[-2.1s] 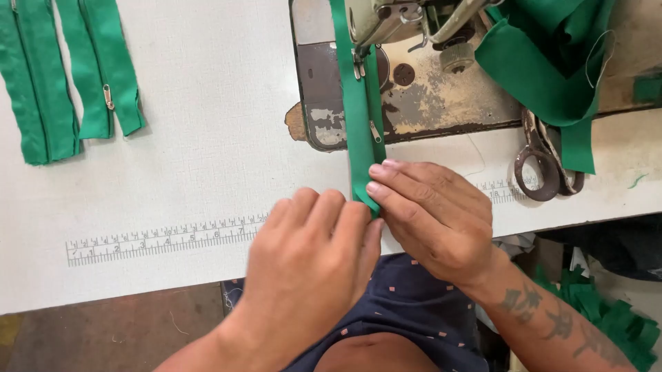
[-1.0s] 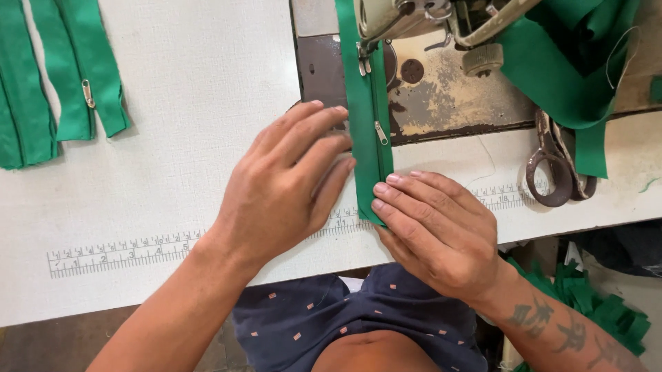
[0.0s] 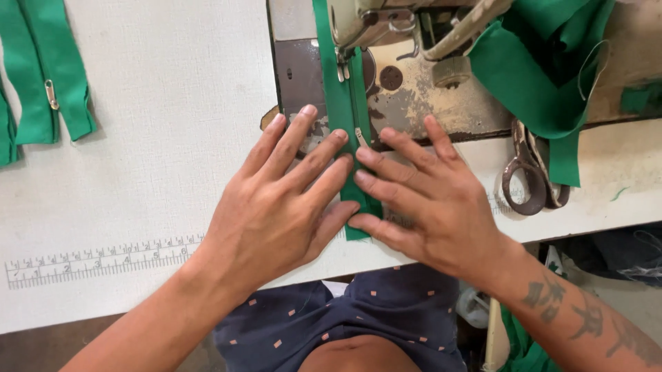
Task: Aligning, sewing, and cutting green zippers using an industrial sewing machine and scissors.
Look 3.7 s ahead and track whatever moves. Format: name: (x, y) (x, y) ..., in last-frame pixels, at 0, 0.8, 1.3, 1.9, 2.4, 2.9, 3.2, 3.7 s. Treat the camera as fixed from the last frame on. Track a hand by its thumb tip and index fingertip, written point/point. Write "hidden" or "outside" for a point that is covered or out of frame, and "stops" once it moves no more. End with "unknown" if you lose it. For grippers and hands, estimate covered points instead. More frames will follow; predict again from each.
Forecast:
green zipper with fabric edging: (350, 119) (339, 73) (334, 63) (335, 65) (336, 70) (329, 63) (322, 39) (315, 7)
left hand: (361, 205)/(349, 160) (345, 158)/(341, 105) (343, 138)/(334, 92) (323, 161)/(325, 154) (329, 182)/(341, 157) (329, 204)/(342, 158) (327, 173)/(338, 123) outside/(301, 4)
right hand: (351, 221)/(354, 172) (351, 172)/(347, 130) (348, 153)/(343, 106) (352, 175)/(352, 150) (353, 188)/(349, 164) (353, 203)/(345, 165) (356, 167)/(343, 128) (476, 152)/(512, 87)

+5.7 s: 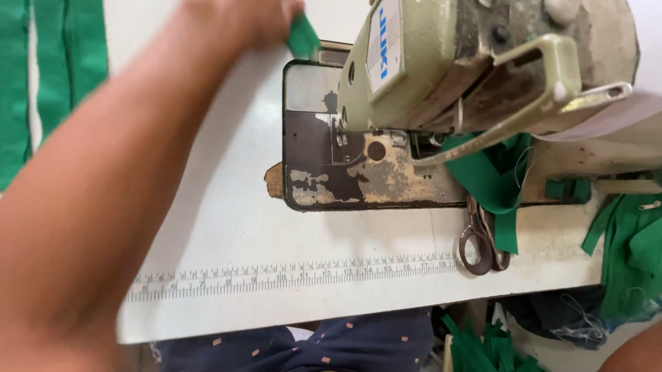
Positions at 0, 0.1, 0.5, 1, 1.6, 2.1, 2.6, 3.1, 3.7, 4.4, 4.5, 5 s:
green zipper with fabric edging: (302, 36) (297, 99) (219, 128) (208, 183) (163, 247) (162, 246) (154, 238) (154, 238) (154, 238) (154, 238) (154, 238) (178, 261)
large metal scissors: (478, 225) (478, 225) (478, 225) (482, 254) (407, 315) (404, 313) (464, 245) (460, 193) (471, 218) stops
left hand: (300, 3)/(284, 20) (312, 81)/(253, 21) (281, 247)/(286, 236) (322, 297)/(307, 259) (325, 293)/(305, 250) (325, 293)/(305, 250) (338, 212)/(324, 198) (332, 170)/(332, 168) (316, 154)/(312, 155) (327, 174)/(318, 164) (317, 226)/(322, 224) (60, 286)/(87, 245)

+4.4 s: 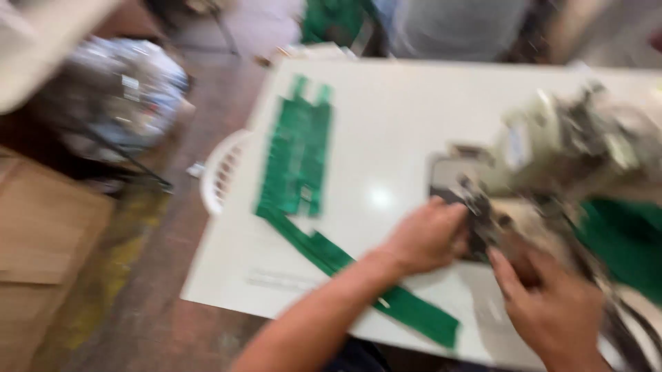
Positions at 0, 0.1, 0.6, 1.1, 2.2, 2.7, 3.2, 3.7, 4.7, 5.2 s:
green zipper with fabric edging: (341, 265) (341, 265) (351, 280) (351, 295) (440, 288) (450, 275) stops
green fabric strip: hidden hidden hidden hidden hidden hidden outside outside outside (616, 357)
left hand: (463, 235)/(456, 227) (453, 275)/(458, 273) (309, 269)/(325, 249) (321, 304)/(321, 264) (459, 291)/(453, 227) outside/(492, 352) outside/(502, 350) (532, 366)/(528, 352) outside (654, 308)/(626, 327)
right hand: (498, 255)/(514, 241) (519, 246)/(506, 215) (508, 245)/(503, 223) (496, 257)/(473, 237) outside (619, 227)/(623, 230) outside (546, 357)/(550, 346) (602, 368)/(593, 341) (567, 356)/(548, 324)

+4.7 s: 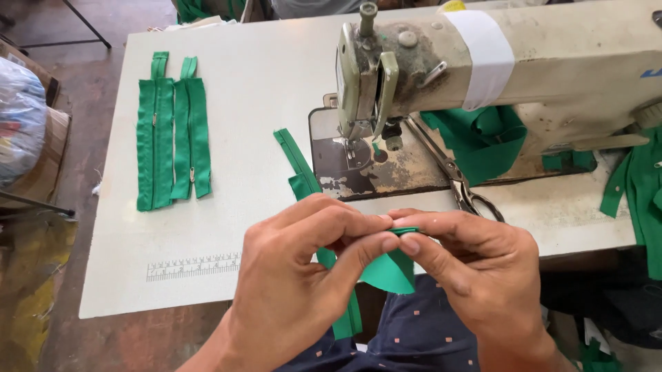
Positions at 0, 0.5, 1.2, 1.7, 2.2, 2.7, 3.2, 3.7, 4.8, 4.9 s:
green zipper with fabric edging: (306, 188) (306, 188) (324, 235) (334, 201) (333, 214) (333, 211) (336, 217) (343, 211) (342, 219) (341, 218)
green fabric strip: (393, 253) (383, 226) (349, 246) (362, 207) (356, 228) (355, 230) (354, 229) (358, 226) stops
left hand: (392, 236)/(390, 235) (365, 174)/(351, 195) (325, 177)/(324, 184) (342, 152)/(338, 152) (337, 167)/(335, 168) (338, 170)/(333, 158) (343, 194)/(336, 170) (352, 216)/(342, 184) (345, 216)/(343, 200) (344, 217)/(343, 199)
right hand: (406, 243)/(401, 225) (372, 241)/(364, 222) (335, 202)/(329, 202) (368, 201)/(351, 191) (358, 209)/(340, 204) (357, 211)/(341, 205) (364, 224)/(343, 208) (349, 232)/(347, 193) stops

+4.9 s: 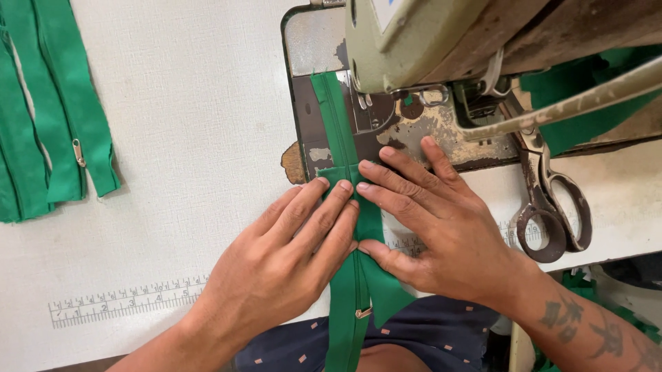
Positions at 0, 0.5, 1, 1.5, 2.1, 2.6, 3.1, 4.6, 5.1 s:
green zipper with fabric edging: (350, 238) (359, 227) (362, 210) (363, 210) (365, 203) (364, 205) (362, 208) (368, 200) (365, 200)
green fabric strip: (376, 243) (389, 233) (394, 216) (396, 215) (399, 209) stops
left hand: (355, 241)/(352, 206) (354, 201)/(358, 174) (373, 179)/(360, 150) (374, 188)/(363, 150) (377, 173)/(364, 144) (375, 173)/(364, 137) (372, 182)/(363, 140) (367, 188)/(365, 151) (361, 196)/(365, 149)
right hand: (358, 245)/(357, 188) (373, 218)/(362, 159) (384, 198)/(366, 132) (383, 198)/(393, 147) (387, 189)/(403, 105) (381, 191)/(401, 106) (377, 194)/(404, 105) (443, 98)/(417, 121) unknown

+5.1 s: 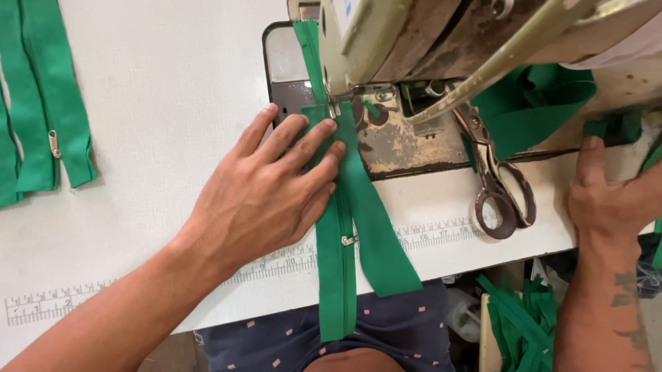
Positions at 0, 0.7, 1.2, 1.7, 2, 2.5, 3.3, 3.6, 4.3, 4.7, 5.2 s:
green fabric strip: (369, 207) (370, 209) (372, 214) (365, 214) (365, 220) (389, 203) (403, 231) (379, 222) (362, 223) (362, 223) (359, 219)
left hand: (334, 193)/(338, 150) (335, 197)/(337, 156) (337, 195)/(340, 153) (327, 208)/(334, 179) (326, 210)/(334, 179) (366, 264)/(367, 235) (362, 246)/(354, 250) (346, 250)/(350, 254) (359, 274)/(333, 271) (356, 276)/(351, 236) (354, 275)/(355, 230)

